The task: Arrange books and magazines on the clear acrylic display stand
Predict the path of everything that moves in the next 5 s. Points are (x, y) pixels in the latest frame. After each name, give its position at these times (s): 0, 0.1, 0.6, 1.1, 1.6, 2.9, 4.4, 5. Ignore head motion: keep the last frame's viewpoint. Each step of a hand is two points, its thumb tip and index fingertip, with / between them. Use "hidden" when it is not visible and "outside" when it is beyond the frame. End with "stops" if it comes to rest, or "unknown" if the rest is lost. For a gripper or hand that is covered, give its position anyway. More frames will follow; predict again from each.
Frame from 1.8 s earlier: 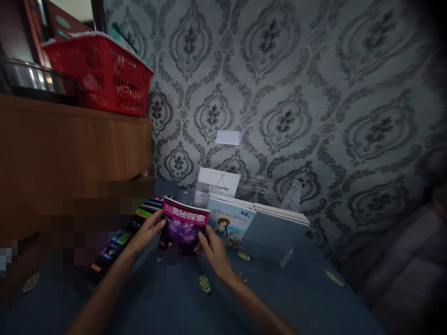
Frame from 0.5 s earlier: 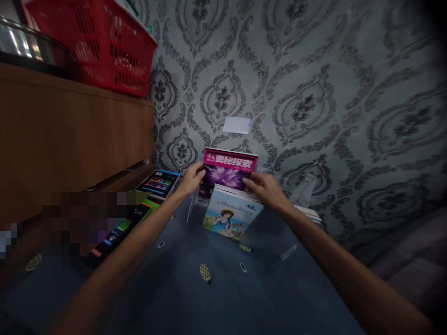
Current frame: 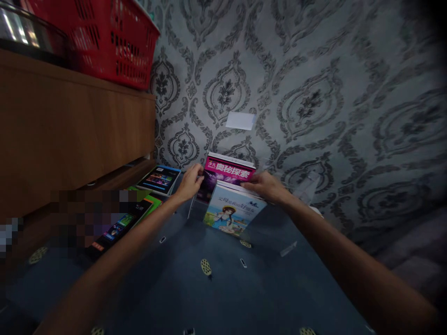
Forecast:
orange lion-cover book: (113, 230) (113, 230) (113, 230) (113, 230) (113, 230) (113, 230) (143, 278) (190, 265)
left hand: (202, 177)/(203, 175) (200, 179)/(202, 178) (203, 180)/(204, 172) (202, 179)/(205, 172) (213, 168)/(227, 156) (173, 192)/(177, 184) (150, 307)/(167, 278) (167, 274)/(180, 259)
right hand: (240, 184)/(241, 186) (240, 185)/(244, 190) (240, 182)/(238, 177) (241, 182)/(239, 179) (241, 182)/(239, 178) (248, 179)/(252, 171) (186, 275)/(175, 257) (209, 255)/(205, 247)

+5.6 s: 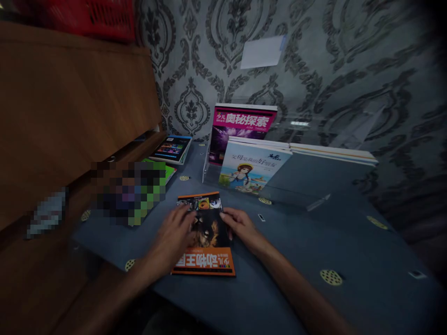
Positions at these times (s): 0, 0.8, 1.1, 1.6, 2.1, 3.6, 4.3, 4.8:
orange lion-cover book: (203, 234) (201, 229) (195, 218) (206, 228) (216, 228) (207, 202) (209, 205) (210, 204)
left hand: (191, 231)/(197, 215) (193, 196)/(190, 196) (173, 196)/(167, 202) (172, 216)/(174, 216) (207, 197)/(205, 200) (194, 187)/(194, 188) (193, 187)/(197, 187) (194, 188)/(197, 186)
right hand: (215, 214)/(219, 221) (216, 217)/(214, 207) (224, 211)/(222, 203) (234, 205)/(233, 198) (239, 201)/(236, 199) (227, 225)/(220, 213) (233, 212)/(225, 210) (235, 208)/(227, 208)

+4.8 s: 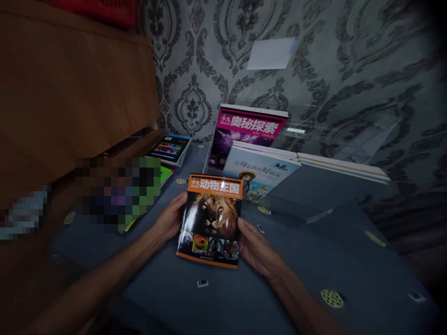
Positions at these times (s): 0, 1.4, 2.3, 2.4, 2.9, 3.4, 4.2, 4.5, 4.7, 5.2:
orange lion-cover book: (211, 220) (211, 217) (210, 224) (216, 217) (223, 217) (201, 187) (232, 98) (258, 106) (257, 119) (245, 134)
left hand: (192, 194)/(195, 192) (191, 187)/(199, 192) (188, 188)/(195, 194) (187, 189)/(194, 191) (191, 211)/(196, 199) (177, 184)/(182, 177) (193, 109)/(198, 109) (219, 115)/(223, 114) (223, 124)/(226, 127) (216, 141)/(216, 143)
right hand: (236, 219)/(227, 218) (237, 220)/(227, 219) (238, 223)/(226, 218) (244, 224)/(230, 217) (248, 228)/(234, 226) (228, 194)/(215, 185) (265, 94)/(248, 89) (286, 109)/(270, 102) (285, 119)/(270, 115) (272, 138)/(264, 135)

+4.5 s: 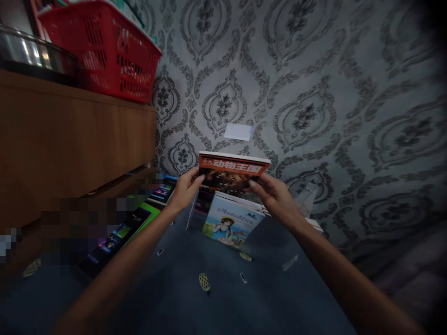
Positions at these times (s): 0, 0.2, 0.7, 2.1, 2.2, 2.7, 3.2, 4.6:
orange lion-cover book: (230, 174) (231, 180) (224, 187) stops
left hand: (205, 175)/(208, 173) (207, 180)/(210, 181) (202, 189)/(202, 191) (200, 188)/(205, 185) (199, 188)/(205, 185) (204, 178)/(207, 164) (202, 179)/(208, 170) (204, 182)/(207, 170)
right hand: (246, 181)/(238, 172) (247, 185)/(239, 178) (243, 193)/(238, 189) (242, 193)/(238, 191) (241, 194)/(237, 193) (245, 190)/(239, 185) (234, 171)/(230, 175) (242, 167)/(245, 171)

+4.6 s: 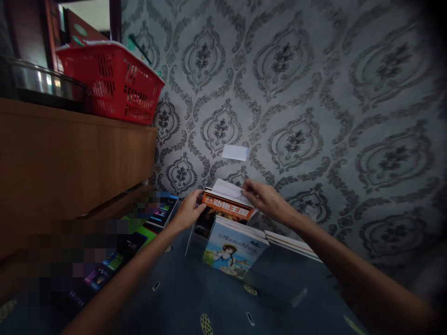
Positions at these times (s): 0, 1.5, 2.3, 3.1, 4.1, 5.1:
orange lion-cover book: (222, 211) (225, 214) (227, 214) (230, 214) (226, 211) (232, 215)
thin white booklet: (229, 192) (328, 197) (294, 200) (242, 191) hidden hidden
left hand: (204, 205)/(207, 192) (207, 208)/(210, 195) (212, 207)/(210, 195) (213, 209)/(211, 197) (209, 214)/(208, 197) (222, 199)/(221, 194)
right hand: (242, 192)/(245, 196) (379, 176)/(378, 184) (311, 171)/(320, 181) (250, 178)/(256, 184) (254, 188)/(240, 197) (245, 193)/(242, 204)

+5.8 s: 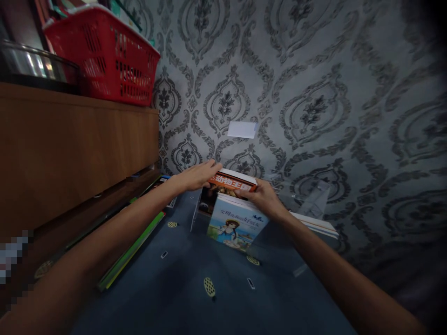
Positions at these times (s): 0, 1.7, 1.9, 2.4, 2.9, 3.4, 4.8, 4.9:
dark navy military book: (111, 236) (111, 236) (108, 243) (112, 241) (129, 264) (173, 289) (180, 323) (182, 319)
left hand: (207, 186)/(219, 175) (126, 202)/(128, 194) (115, 222)/(111, 218) (116, 225)/(114, 218) (135, 244)/(129, 236) (150, 257)/(151, 244) (158, 271)/(165, 260) (164, 279)/(170, 262)

